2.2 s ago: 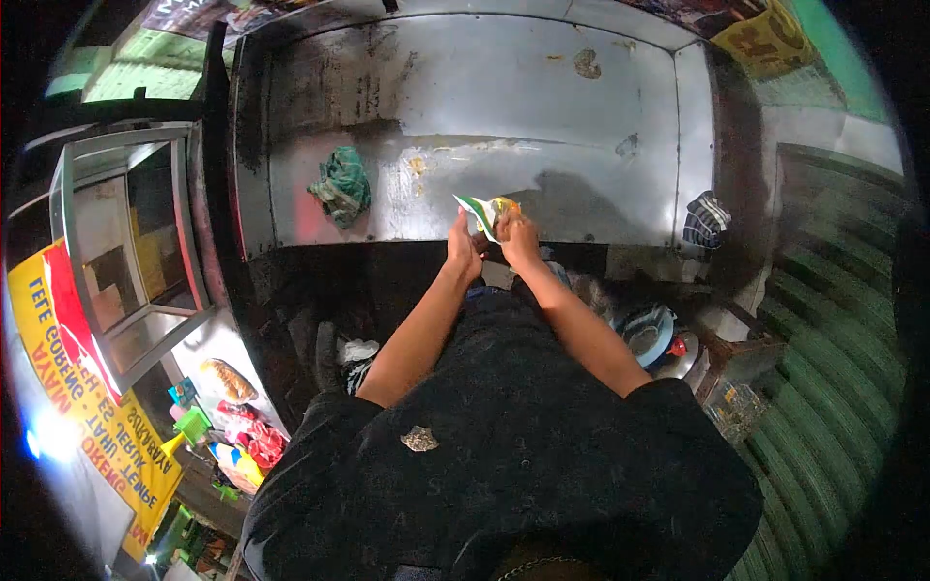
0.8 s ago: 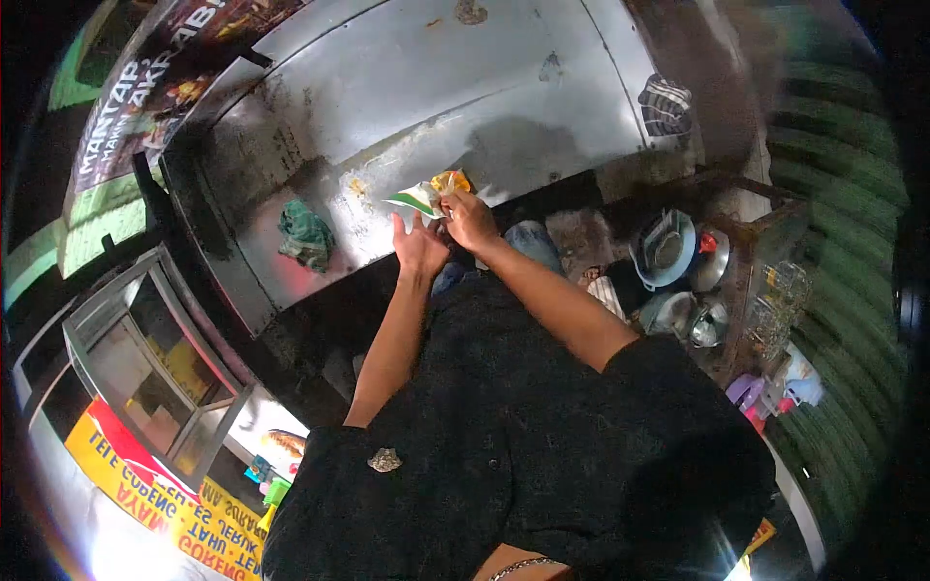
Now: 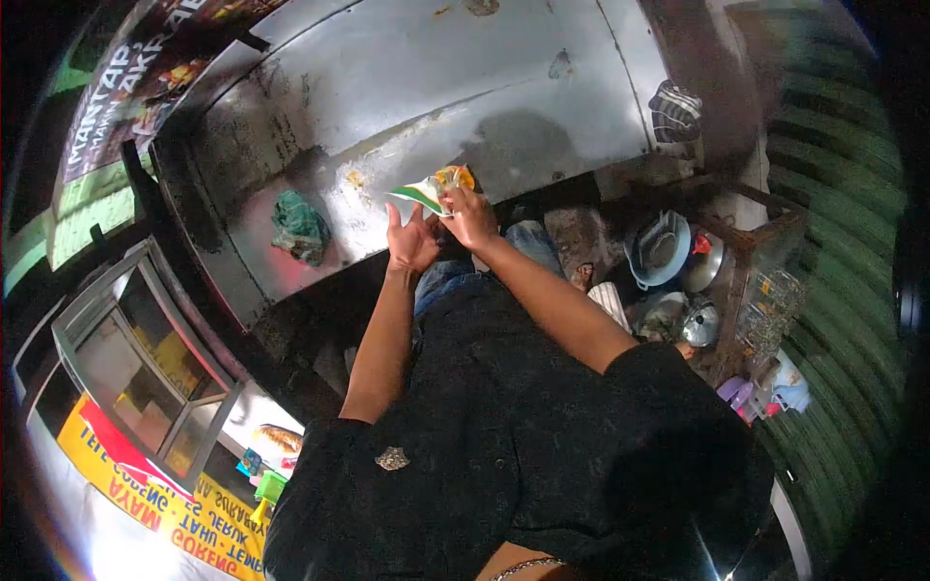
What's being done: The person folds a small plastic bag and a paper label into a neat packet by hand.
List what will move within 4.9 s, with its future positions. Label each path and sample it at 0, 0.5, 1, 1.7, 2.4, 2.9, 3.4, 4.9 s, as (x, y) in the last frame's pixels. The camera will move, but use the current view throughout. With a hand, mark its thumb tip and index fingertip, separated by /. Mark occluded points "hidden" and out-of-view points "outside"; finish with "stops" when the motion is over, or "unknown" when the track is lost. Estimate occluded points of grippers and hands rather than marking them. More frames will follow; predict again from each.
small yellow plastic pouch with white and green top: (434, 190) (432, 191) (434, 190) (432, 195) (427, 231) (430, 201) (447, 158) (404, 187)
left hand: (387, 201)/(437, 192) (390, 199)/(431, 188) (388, 205)/(435, 193) (401, 202)/(440, 198) (391, 236)/(431, 235) (394, 210)/(442, 210) (434, 174)/(438, 158) (397, 226)/(387, 191)
right hand: (442, 206)/(448, 194) (438, 206)/(448, 194) (450, 209)/(451, 200) (448, 200)/(441, 201) (439, 236)/(440, 233) (449, 208)/(455, 187) (448, 173)/(459, 148) (430, 190)/(435, 187)

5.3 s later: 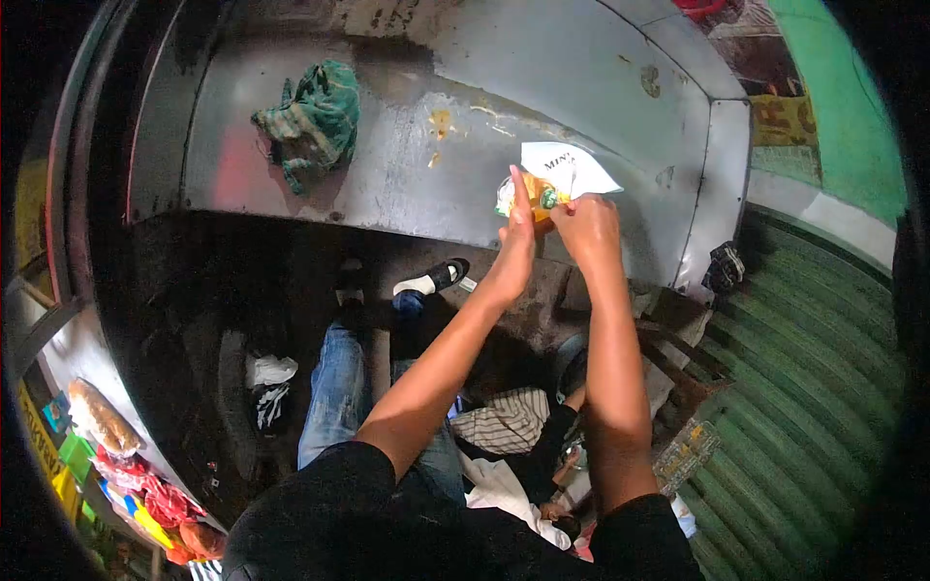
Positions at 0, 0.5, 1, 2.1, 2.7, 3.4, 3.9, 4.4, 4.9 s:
left hand: (522, 209)/(516, 170) (517, 188)/(503, 181) (543, 209)/(508, 183) (547, 208)/(522, 183) (559, 215)/(534, 196) (557, 245)/(526, 195) (550, 245)/(538, 195) (538, 225)/(537, 190) (549, 200)/(550, 182)
right hand: (559, 207)/(569, 211) (544, 211)/(555, 215) (542, 208)/(560, 221) (560, 203)/(566, 181) (560, 181)/(559, 183) (567, 209)/(566, 202) (572, 212)/(580, 204) (566, 207)/(578, 203) (554, 203)/(569, 197)

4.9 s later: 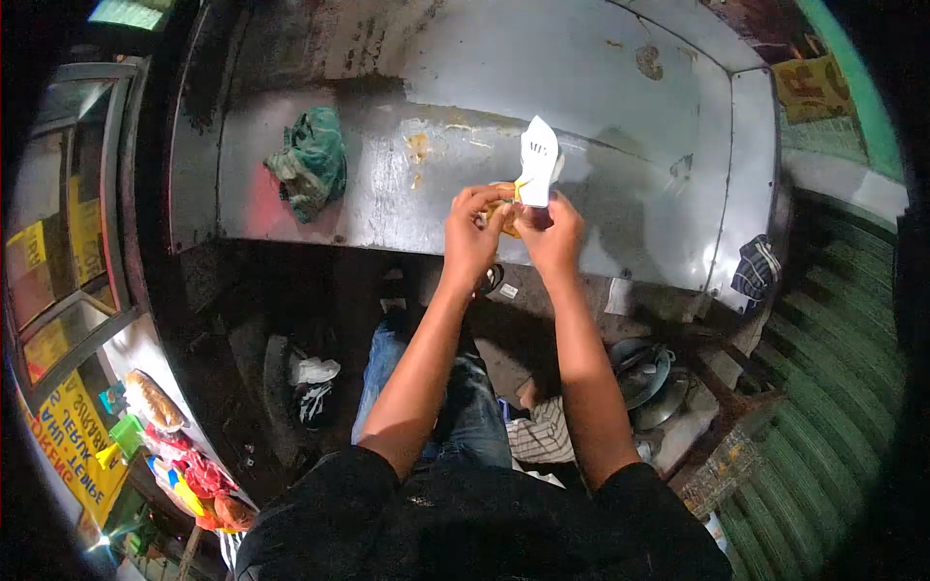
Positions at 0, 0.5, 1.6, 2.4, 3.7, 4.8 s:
small yellow plastic pouch with white and green top: (526, 180) (526, 181) (527, 189) (524, 190) (524, 193) (540, 201)
left hand: (507, 211)/(507, 192) (507, 208)/(508, 198) (505, 210)/(503, 202) (504, 210)/(498, 205) (502, 215)/(502, 208) (470, 239)/(475, 237)
right hand: (518, 211)/(533, 204) (526, 215)/(535, 211) (529, 207)/(527, 206) (521, 214)/(529, 208) (529, 207)/(524, 210) (556, 207)/(562, 193)

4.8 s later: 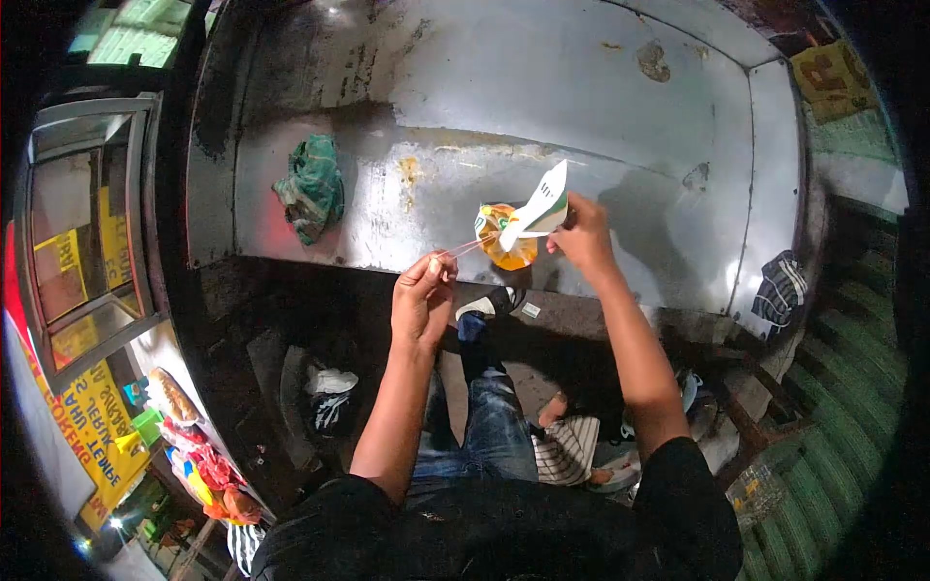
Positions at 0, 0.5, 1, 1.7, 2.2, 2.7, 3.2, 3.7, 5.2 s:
small yellow plastic pouch with white and green top: (520, 224) (535, 221) (547, 221) (562, 220) (556, 200) (564, 198) (574, 207) (571, 205) (564, 210)
left hand: (442, 265)/(449, 263) (532, 258)/(539, 255) (532, 246)/(536, 230) (546, 239)/(544, 237) (548, 242)/(550, 242) (543, 253)/(549, 220) (550, 239)/(562, 218) (553, 233)/(555, 211) (515, 280)/(544, 251)
right hand: (544, 228)/(548, 214) (526, 221)/(542, 209) (538, 244)/(549, 222) (557, 235)/(559, 223) (562, 219)/(556, 222) (552, 236)/(549, 225) (560, 237)/(562, 229) (554, 237)/(557, 224) (541, 238)/(554, 242)

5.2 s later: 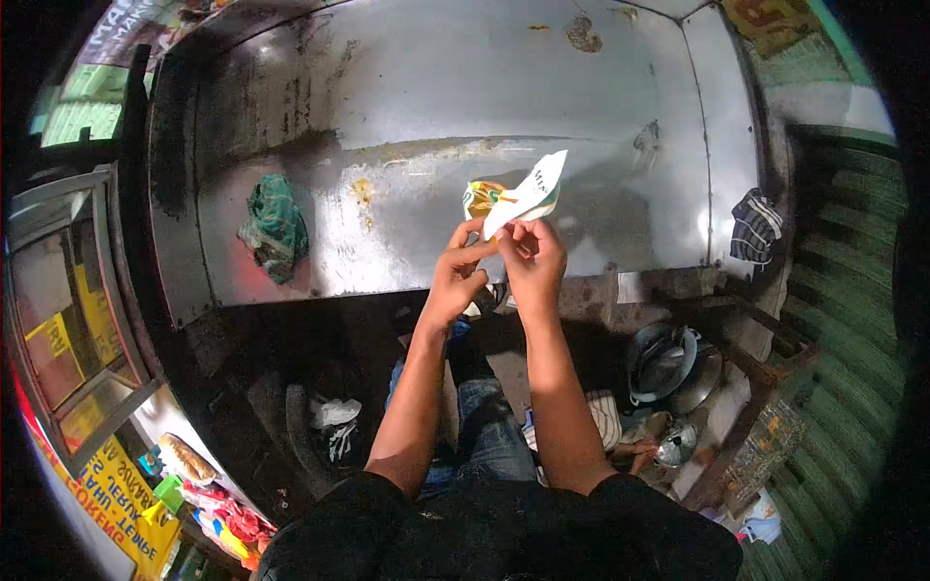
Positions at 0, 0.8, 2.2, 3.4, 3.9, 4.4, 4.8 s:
left hand: (483, 276)/(505, 242) (489, 226)/(492, 242) (507, 234)/(503, 235) (505, 203)/(515, 205) (504, 205)/(513, 203) (485, 194)/(499, 196) (493, 190)/(506, 199)
right hand: (499, 230)/(512, 231) (533, 224)/(523, 227) (522, 232)/(527, 225) (522, 225)/(530, 215) (533, 219)/(535, 206) (521, 200)/(515, 181) (516, 215)/(522, 198)

